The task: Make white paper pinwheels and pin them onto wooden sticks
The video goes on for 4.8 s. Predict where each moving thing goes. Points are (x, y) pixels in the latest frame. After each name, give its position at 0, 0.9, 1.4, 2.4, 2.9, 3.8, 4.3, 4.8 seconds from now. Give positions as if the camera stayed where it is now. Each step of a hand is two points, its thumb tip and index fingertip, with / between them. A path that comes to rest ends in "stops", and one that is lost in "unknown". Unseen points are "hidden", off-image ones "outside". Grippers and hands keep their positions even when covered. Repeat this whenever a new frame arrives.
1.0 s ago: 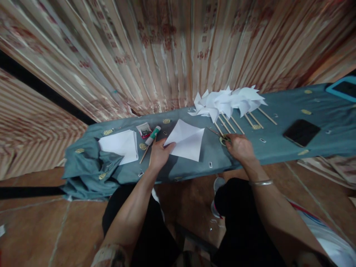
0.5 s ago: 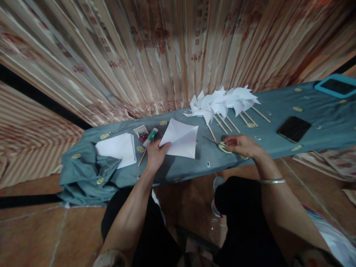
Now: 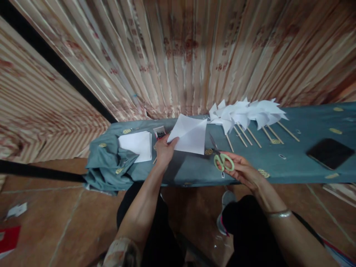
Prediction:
white paper square with diagonal creases: (189, 134) (186, 132) (188, 133) (188, 135) (190, 137) (192, 138) (194, 139) (195, 140)
scissors with light green handles: (219, 155) (207, 163) stops
left hand: (177, 138)/(177, 137) (176, 138)/(175, 135) (177, 139)/(176, 137) (177, 140)/(176, 140) (180, 141)/(178, 142) (182, 143)/(181, 141) (184, 144)/(183, 143) (185, 146)/(184, 146)
right hand: (225, 163)/(218, 156) (208, 169)/(200, 165) (208, 169)/(200, 165) (206, 171)/(201, 165) (206, 171)/(201, 165) (206, 170)/(202, 164) (205, 169)/(204, 165) (204, 169)/(203, 166)

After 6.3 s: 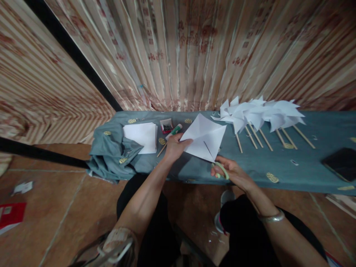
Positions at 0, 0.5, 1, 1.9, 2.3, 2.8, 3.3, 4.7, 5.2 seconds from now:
white paper square with diagonal creases: (203, 136) (199, 138) (206, 156) (201, 134) (197, 131) (182, 123) (191, 124) stops
scissors with light green handles: (215, 162) (248, 147) (226, 151) (223, 137) (217, 140) (202, 167) (199, 164) (198, 163) (199, 161)
left hand: (192, 140)/(190, 140) (187, 141)/(186, 140) (195, 153)/(195, 151) (202, 140)/(196, 133) (195, 136)/(191, 133) (183, 128)/(179, 126) (190, 130)/(185, 127) stops
right hand: (211, 168)/(207, 164) (233, 157)/(234, 147) (222, 154)/(221, 144) (211, 141)/(215, 137) (205, 146)/(208, 144) (195, 173)/(192, 168) (193, 170)/(191, 169) (191, 170)/(192, 167) (192, 170)/(192, 166)

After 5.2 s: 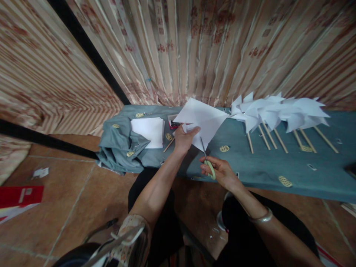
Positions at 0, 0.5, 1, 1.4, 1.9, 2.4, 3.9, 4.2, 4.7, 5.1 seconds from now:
white paper square with diagonal creases: (200, 122) (200, 123) (203, 124) (205, 126) (206, 127) (207, 129) (207, 130) (207, 130) (199, 125) (210, 136)
scissors with light green handles: (206, 159) (208, 158) (211, 157) (210, 156) (211, 156) (212, 155) (212, 155) (212, 155) (216, 163) (250, 143)
left hand: (200, 128)/(195, 126) (199, 130)/(195, 128) (202, 133)/(199, 130) (202, 134)/(200, 131) (203, 136)/(201, 132) (203, 137)/(201, 134) (205, 139)/(202, 135) (205, 139)/(204, 134) (198, 134)/(194, 130) (202, 144)/(201, 139)
right hand: (199, 167)/(199, 163) (201, 166)/(201, 162) (203, 164)/(203, 161) (204, 163)/(202, 161) (204, 162)/(206, 161) (204, 162)/(206, 161) (204, 161)/(204, 162) (203, 162)/(204, 161) (211, 170)/(210, 168) (245, 142)/(236, 144)

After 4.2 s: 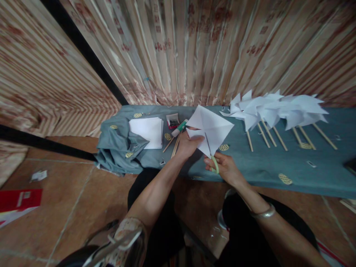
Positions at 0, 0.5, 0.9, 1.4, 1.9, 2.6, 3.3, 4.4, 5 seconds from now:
white paper square with diagonal creases: (206, 129) (198, 124) (210, 136) (217, 147) (232, 127) (197, 120) stops
scissors with light green handles: (211, 154) (216, 163) (250, 142) (247, 139) (267, 132) (229, 141) (216, 154) stops
left hand: (204, 138)/(203, 133) (197, 133)/(194, 129) (202, 143)/(201, 139) (211, 149)/(210, 147) (209, 132)/(208, 134) (201, 130)/(192, 123) stops
right hand: (203, 161)/(204, 160) (211, 170)/(210, 167) (244, 140)/(236, 143) (231, 145)/(235, 141) (247, 133)/(253, 133) (226, 138)/(217, 142) (214, 158)/(206, 159) (213, 159)/(205, 160) (211, 160)/(206, 161)

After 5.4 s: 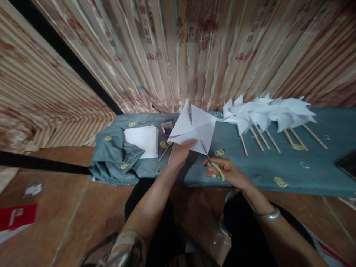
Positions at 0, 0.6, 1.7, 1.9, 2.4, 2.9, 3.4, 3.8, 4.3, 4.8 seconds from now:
white paper square with diagonal creases: (194, 129) (193, 128) (199, 131) (199, 132) (200, 133) (200, 133) (201, 133) (200, 132) (203, 134) (202, 134)
left hand: (197, 139)/(189, 131) (198, 140)/(189, 132) (201, 144)/(194, 133) (202, 145)/(196, 137) (203, 146)/(196, 136) (203, 146)/(196, 136) (203, 145)/(195, 135) (204, 146)/(198, 138) (206, 148)/(199, 140) (205, 147)/(199, 141)

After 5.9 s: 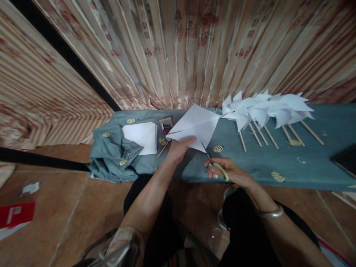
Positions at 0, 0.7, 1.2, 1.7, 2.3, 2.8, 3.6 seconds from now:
white paper square with diagonal creases: (194, 128) (210, 150) (218, 143) (203, 131) (178, 115) (181, 117) (182, 116)
scissors with light green handles: (212, 162) (256, 138) (250, 133) (232, 131) (199, 149) (193, 153) (194, 154)
left hand: (197, 138)/(190, 128) (208, 162)/(202, 149) (196, 141)/(202, 143) (206, 144)/(195, 130) (184, 123)/(175, 118) (185, 125)/(178, 123) (186, 126)/(180, 124)
right hand: (208, 169)/(206, 169) (237, 146)/(241, 138) (231, 143)/(237, 139) (215, 132)/(219, 133) (190, 153)/(190, 154) (184, 161)/(183, 161) (185, 160)/(185, 162)

